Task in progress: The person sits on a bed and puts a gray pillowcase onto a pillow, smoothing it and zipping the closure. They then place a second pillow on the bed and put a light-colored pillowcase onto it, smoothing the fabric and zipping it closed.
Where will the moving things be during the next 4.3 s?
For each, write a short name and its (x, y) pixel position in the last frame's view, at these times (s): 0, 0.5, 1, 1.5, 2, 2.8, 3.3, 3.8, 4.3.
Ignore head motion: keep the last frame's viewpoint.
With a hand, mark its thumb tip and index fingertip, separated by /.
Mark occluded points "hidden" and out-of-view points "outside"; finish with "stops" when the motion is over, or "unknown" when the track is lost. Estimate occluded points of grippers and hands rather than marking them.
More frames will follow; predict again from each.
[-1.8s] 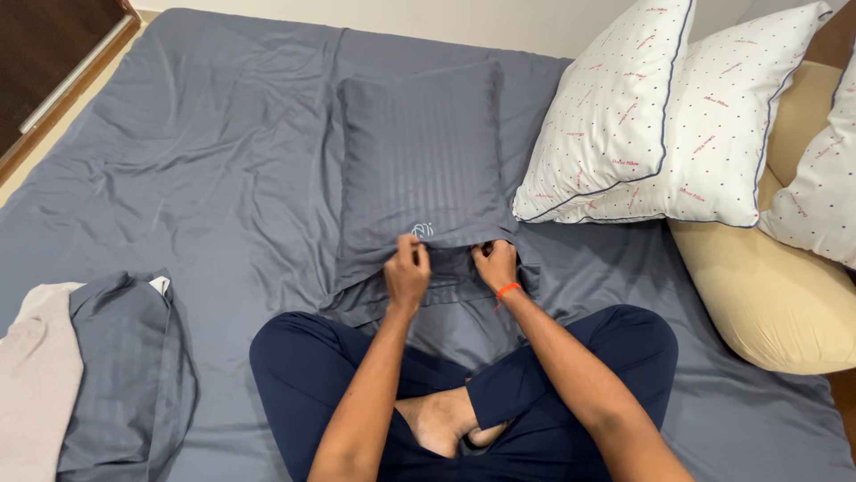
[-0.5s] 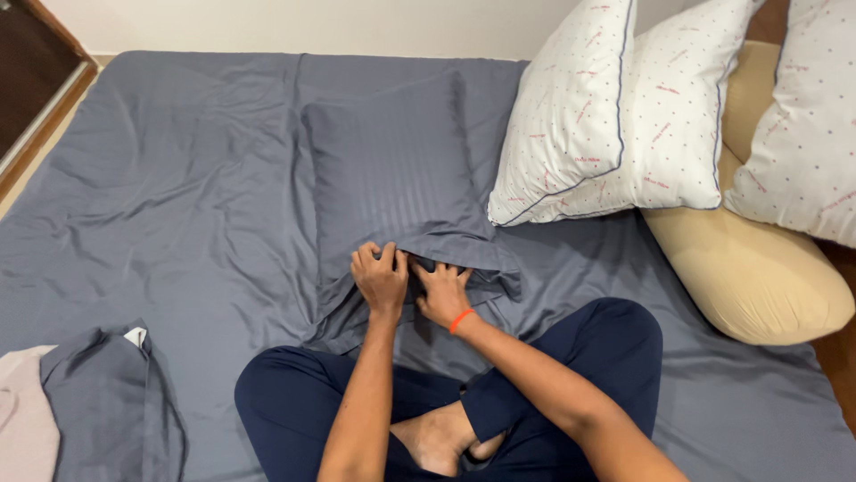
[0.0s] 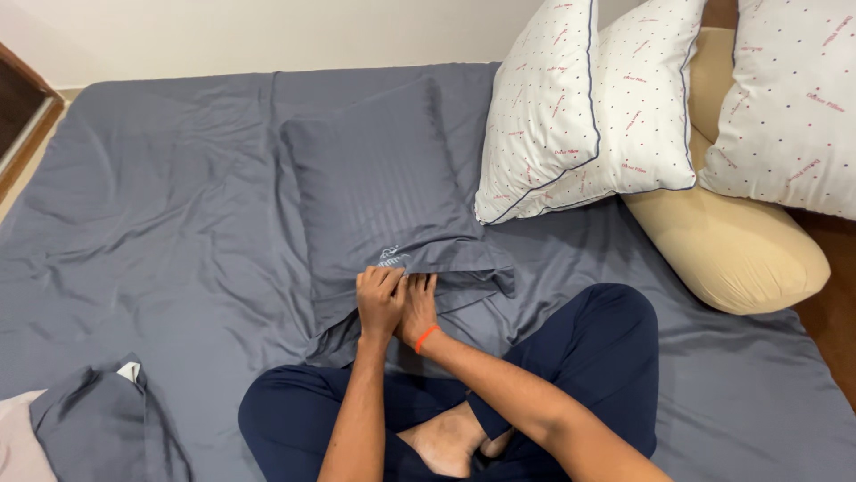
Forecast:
pillow in gray striped pillowcase: (383, 201) (380, 198) (381, 197) (385, 197) (378, 176) (375, 174) (380, 190) stops
left hand: (407, 276)/(402, 271) (412, 277)/(407, 274) (406, 298)/(390, 270) (362, 305)/(315, 307) (355, 271)/(319, 266) (329, 273)/(315, 275) (327, 319)/(306, 327) (306, 319)/(287, 327) (355, 301)/(353, 290)
right hand: (388, 303)/(401, 270) (398, 297)/(405, 268) (479, 297)/(492, 270) (477, 299)/(487, 260) (445, 245)/(454, 223) (463, 231)/(464, 196) (500, 274)/(517, 272) (511, 270)/(515, 263) (494, 270)/(492, 241)

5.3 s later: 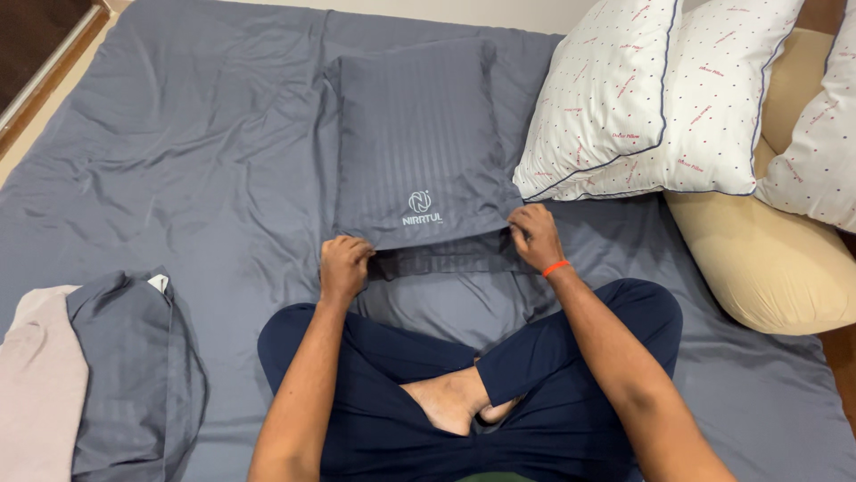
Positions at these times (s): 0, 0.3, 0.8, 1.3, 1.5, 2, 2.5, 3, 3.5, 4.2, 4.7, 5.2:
left hand: (369, 252)/(370, 250) (369, 263)/(367, 259) (372, 276)/(365, 276) (397, 283)/(395, 275) (395, 281)/(392, 279) (392, 289)/(386, 280) (357, 287)/(357, 278) (417, 275)/(411, 273) (485, 252)/(489, 241) (468, 261)/(475, 253) (366, 270)/(350, 245) (322, 245)/(326, 266)
right hand: (513, 226)/(510, 221) (511, 240)/(502, 238) (519, 263)/(510, 262) (489, 269)/(490, 259) (484, 275)/(491, 267) (491, 283)/(493, 274) (501, 262)/(501, 269) (490, 245)/(492, 250) (489, 246)/(495, 245) (474, 261)/(479, 257) (491, 264)/(491, 227) (505, 248)/(498, 240)

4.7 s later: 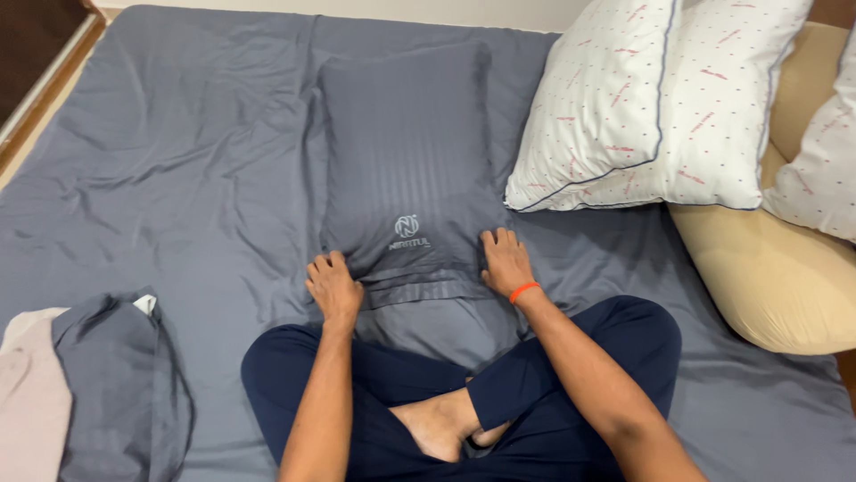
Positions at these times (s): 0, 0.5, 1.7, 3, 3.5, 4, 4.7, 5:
left hand: (356, 281)/(339, 256) (315, 255)/(319, 275) (329, 286)/(327, 280) (412, 274)/(412, 275) (404, 262)/(402, 258) (386, 246)/(377, 254) (344, 194)/(347, 208) (360, 204)/(328, 189)
right hand: (484, 275)/(483, 238) (499, 259)/(491, 251) (511, 264)/(507, 266) (508, 259)/(512, 264) (505, 263)/(504, 263) (510, 234)/(509, 233) (469, 149)/(475, 168) (463, 154)/(465, 169)

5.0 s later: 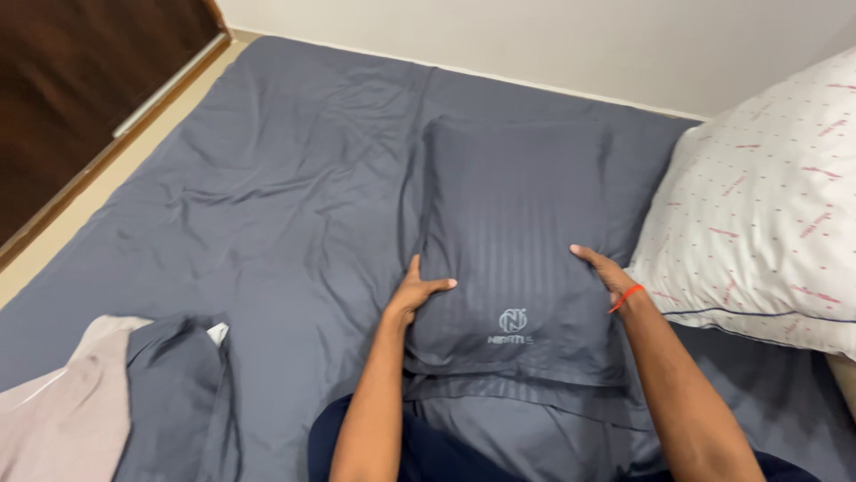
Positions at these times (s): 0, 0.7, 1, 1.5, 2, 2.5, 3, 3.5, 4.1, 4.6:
pillow in gray striped pillowcase: (516, 248) (373, 182) (239, 174) (212, 197) (238, 215) stops
white dotted pillow: (756, 214) (756, 214) (756, 214) (756, 214) (756, 214) (756, 214) (747, 218) (748, 196) (563, 300) (560, 301)
left hand: (453, 282)/(418, 255) (279, 219)/(240, 171) (108, 175)/(73, 150) (228, 297)/(193, 269) (397, 294)/(383, 280) (505, 368)/(498, 361) (505, 370)/(499, 364) (510, 365)/(506, 365) (491, 350)/(476, 346) (517, 354)/(492, 339)
right hand: (575, 248)/(568, 260) (426, 180)/(446, 186) (271, 174)/(285, 181) (335, 320)/(339, 302) (525, 379)/(519, 345) (682, 326)/(716, 319) (739, 318)/(791, 309) (711, 259)/(730, 258) (524, 407)/(502, 372) (606, 356)/(657, 345)

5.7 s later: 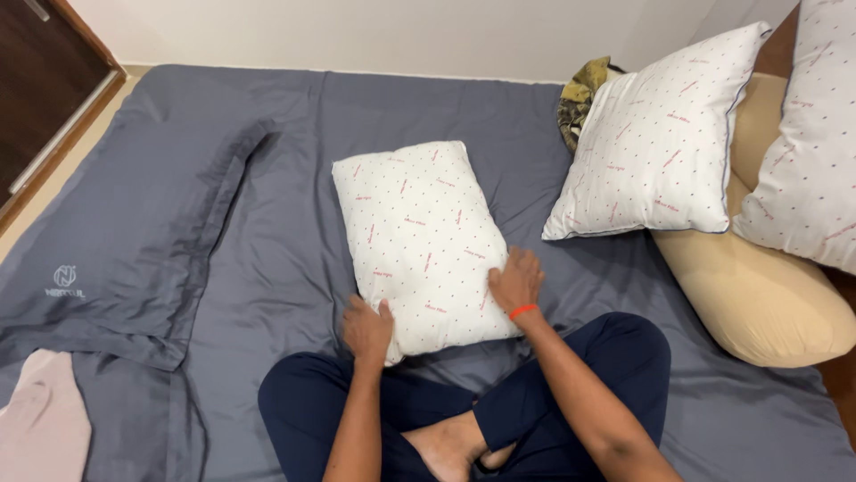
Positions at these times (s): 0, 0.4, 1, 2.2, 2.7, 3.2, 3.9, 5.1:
left hand: (386, 302)/(356, 295) (427, 290)/(412, 263) (421, 245)/(405, 225) (409, 179)/(391, 164) (400, 164)/(388, 157) (399, 168)/(379, 154) (408, 205)/(367, 186) (429, 316)/(363, 287)
right hand: (490, 268)/(509, 249) (434, 303)/(423, 272) (430, 235)/(426, 203) (407, 172)/(417, 152) (404, 169)/(418, 149) (407, 165)/(422, 141) (419, 205)/(443, 170) (467, 315)/(506, 252)

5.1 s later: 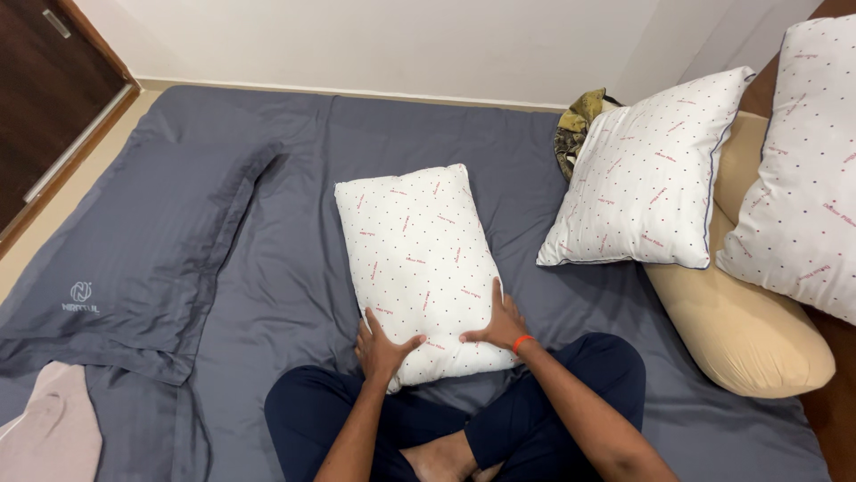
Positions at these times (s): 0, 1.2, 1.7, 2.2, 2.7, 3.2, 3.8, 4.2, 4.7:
white dotted pillow: (421, 268) (461, 249) (461, 268) (432, 255) (438, 255) (436, 257) (440, 254) (430, 251) (429, 254)
left hand: (426, 340)/(364, 310) (373, 312)/(383, 304) (439, 322)/(421, 314) (376, 314)/(369, 304) (426, 315)/(396, 287) (424, 322)/(396, 295) (426, 328)/(410, 300) (425, 321)/(406, 296) (423, 315)/(403, 295)
right hand: (462, 340)/(500, 280) (386, 299)/(395, 263) (531, 259)/(564, 262) (476, 289)/(501, 281) (464, 301)/(482, 266) (419, 281)/(425, 244) (370, 270)/(376, 233) (354, 225)/(358, 184) (363, 207)/(366, 176)

